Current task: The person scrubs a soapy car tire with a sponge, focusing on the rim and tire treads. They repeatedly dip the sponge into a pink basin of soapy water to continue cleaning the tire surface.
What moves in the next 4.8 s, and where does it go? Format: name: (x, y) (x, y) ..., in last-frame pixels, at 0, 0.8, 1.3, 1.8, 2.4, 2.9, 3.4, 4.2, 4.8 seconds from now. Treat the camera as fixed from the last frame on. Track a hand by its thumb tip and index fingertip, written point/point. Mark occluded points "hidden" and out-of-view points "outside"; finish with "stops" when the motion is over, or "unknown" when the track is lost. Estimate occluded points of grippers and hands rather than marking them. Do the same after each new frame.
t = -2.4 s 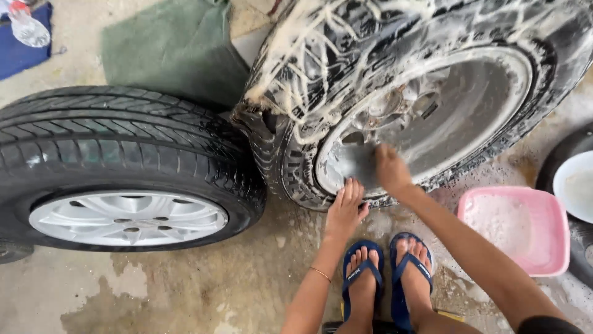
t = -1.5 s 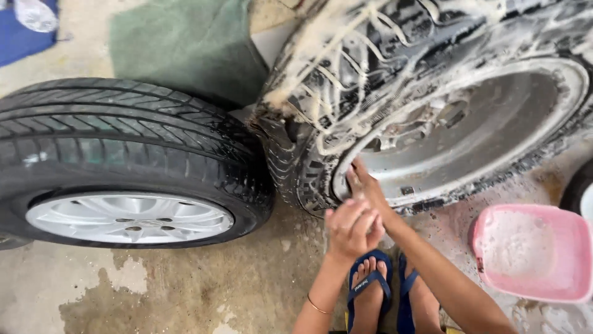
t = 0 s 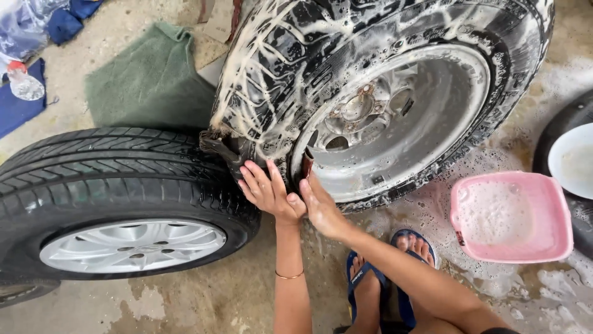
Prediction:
dark red scouring pad: (307, 166) (314, 153) (320, 144) (327, 141) (315, 174) (403, 119) (406, 162) (436, 93) (416, 150)
left hand: (296, 200)/(268, 159) (301, 203)/(275, 161) (302, 199)/(276, 159) (303, 200)/(279, 159) (303, 196)/(279, 159) (308, 199)/(280, 161) (364, 202)/(367, 179) (379, 205)/(385, 188) (380, 206)/(383, 189)
right hand: (301, 184)/(306, 166) (324, 142)/(313, 137) (329, 121)/(325, 113) (342, 118)/(334, 111) (316, 187)/(306, 170) (419, 136)/(415, 128) (407, 178)/(397, 167) (459, 105)/(440, 89) (432, 143)/(409, 131)

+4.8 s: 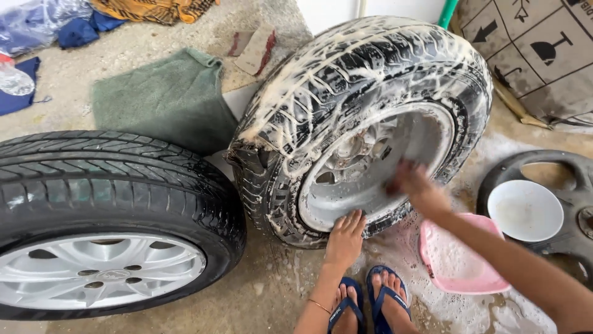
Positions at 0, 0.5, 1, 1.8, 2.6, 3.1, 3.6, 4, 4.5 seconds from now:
dark red scouring pad: (397, 182) (398, 185) (404, 171) (410, 136) (389, 157) (387, 164) (386, 177) (414, 144) (424, 161)
right hand: (409, 177)/(391, 166) (403, 186)/(411, 183) (433, 167)/(421, 155) (445, 138)/(408, 131) (412, 159)/(391, 148) (408, 163)/(387, 153) (408, 171)/(395, 165) (442, 145)/(410, 135) (464, 165)/(422, 150)

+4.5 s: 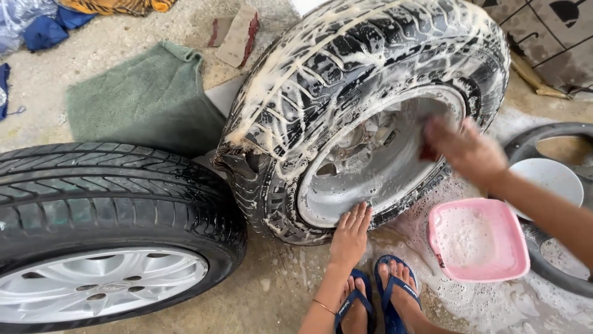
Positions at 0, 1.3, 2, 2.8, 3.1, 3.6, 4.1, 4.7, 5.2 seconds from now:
dark red scouring pad: (430, 147) (409, 176) (336, 185) (417, 163) (322, 191) (325, 185) (381, 173) (392, 192) (469, 214)
left hand: (362, 229)/(370, 208) (362, 228)/(370, 208) (360, 233)/(364, 217) (323, 224)/(324, 211) (311, 215)/(310, 202) (310, 210)/(292, 194) (312, 212)/(295, 193) (319, 211)/(298, 192) (399, 225)/(396, 200)
right hand: (475, 149)/(428, 135) (414, 186)/(402, 169) (351, 192)/(338, 183) (424, 181)/(405, 159) (322, 207)/(315, 198) (332, 190)/(327, 188) (390, 192)/(380, 176) (406, 210)/(378, 189) (462, 230)/(453, 213)

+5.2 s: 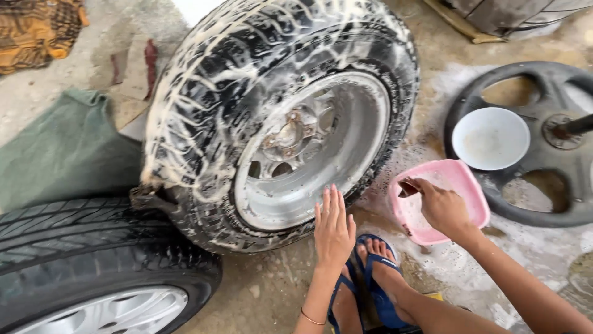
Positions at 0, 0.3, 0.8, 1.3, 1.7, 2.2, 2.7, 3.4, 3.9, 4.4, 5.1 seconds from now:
dark red scouring pad: (409, 188) (420, 213) (432, 208) stops
brown scrub brush with white bristles: hidden hidden hidden (419, 189) (451, 185) (372, 187) (260, 167) (255, 183) (265, 203) (286, 188) (318, 157)
left hand: (349, 213)/(340, 190) (375, 215)/(370, 190) (373, 222)/(367, 197) (371, 224)/(365, 199) (368, 222)/(360, 197) (329, 176)/(330, 145) (233, 139)/(179, 103) (234, 134)/(178, 102) (233, 135)/(178, 104) stops
right hand: (417, 200)/(407, 185) (423, 199)/(426, 199) (422, 198)/(413, 197) (413, 191)/(414, 197) (435, 202)/(466, 161) (366, 180)/(371, 179) (259, 143)/(247, 158) (265, 172)/(270, 143) (262, 211)/(267, 182) (284, 204)/(284, 183) (316, 166)/(319, 151)

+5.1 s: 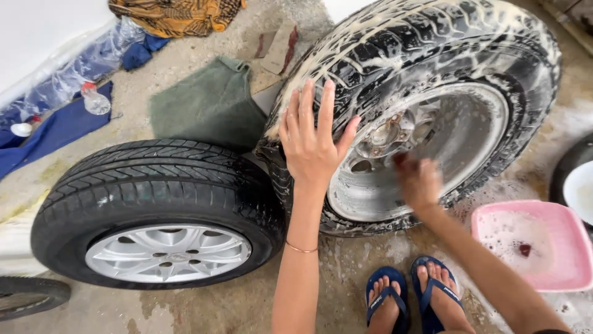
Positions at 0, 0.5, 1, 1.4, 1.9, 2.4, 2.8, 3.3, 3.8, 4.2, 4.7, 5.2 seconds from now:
brown scrub brush with white bristles: (403, 167) (402, 175) (378, 186) (408, 164) (376, 178) (352, 184) (371, 147) (351, 170) (356, 160) (355, 170) (349, 179) hidden
left hand: (363, 120)/(331, 83) (362, 120)/(331, 84) (361, 118)/(330, 83) (360, 119)/(327, 83) (355, 122)/(323, 86) (346, 125)/(315, 90) (343, 129)/(314, 92) (341, 128)/(318, 90) (336, 125)/(323, 88) (338, 124)/(324, 88) (339, 123)/(325, 87) (347, 161)/(349, 137)
right hand: (398, 175)/(407, 162) (398, 175)/(403, 158) (385, 186)/(384, 175) (402, 172)/(403, 154) (374, 180)/(376, 165) (344, 182)/(344, 173) (372, 160)/(370, 123) (364, 138)/(359, 148) (378, 134)/(366, 136) (366, 144)/(355, 148) (366, 145)/(355, 152) (360, 142)/(352, 133)

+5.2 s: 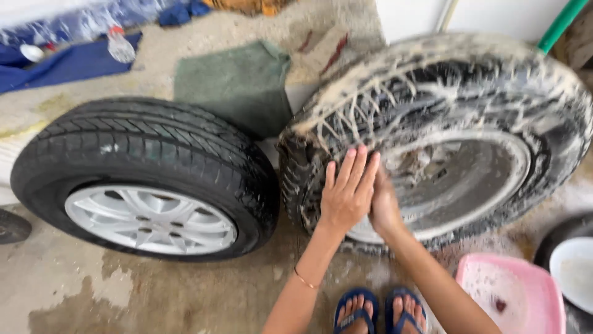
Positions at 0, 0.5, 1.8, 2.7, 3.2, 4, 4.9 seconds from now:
brown scrub brush with white bristles: hidden hidden (482, 146) (482, 157) (481, 156) (480, 154) (449, 150)
left hand: (370, 176)/(379, 153) (352, 203)/(368, 186) (401, 242)/(391, 217) (407, 231)/(407, 213) (404, 213)/(413, 186) (370, 199)/(404, 168) (375, 192)/(404, 174)
right hand: (383, 161)/(375, 150) (362, 203)/(366, 185) (487, 157)/(455, 145) (495, 171)/(484, 163) (369, 216)/(370, 209) (468, 151)/(454, 148) (455, 142)/(439, 136)

